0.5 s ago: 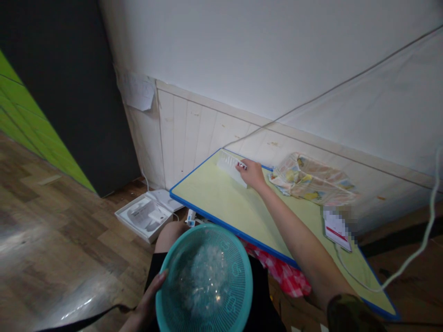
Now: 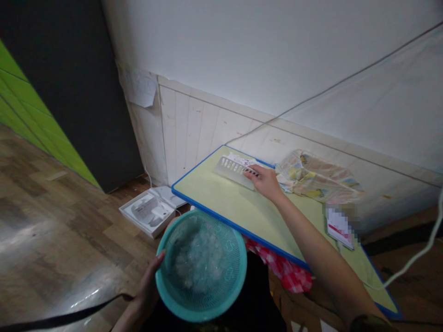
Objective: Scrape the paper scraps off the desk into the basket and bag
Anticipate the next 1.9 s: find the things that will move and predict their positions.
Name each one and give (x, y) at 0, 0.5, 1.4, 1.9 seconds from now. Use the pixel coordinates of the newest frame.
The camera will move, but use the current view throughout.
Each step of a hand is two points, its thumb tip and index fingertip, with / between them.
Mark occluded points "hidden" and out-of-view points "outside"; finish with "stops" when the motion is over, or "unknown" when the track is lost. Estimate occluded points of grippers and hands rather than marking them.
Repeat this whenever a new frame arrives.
white slotted plastic scraper: (237, 171) (236, 174) (255, 189) (244, 207)
right hand: (246, 174)/(245, 170) (246, 179)/(243, 176) (265, 186)/(265, 179) (255, 202)/(252, 198)

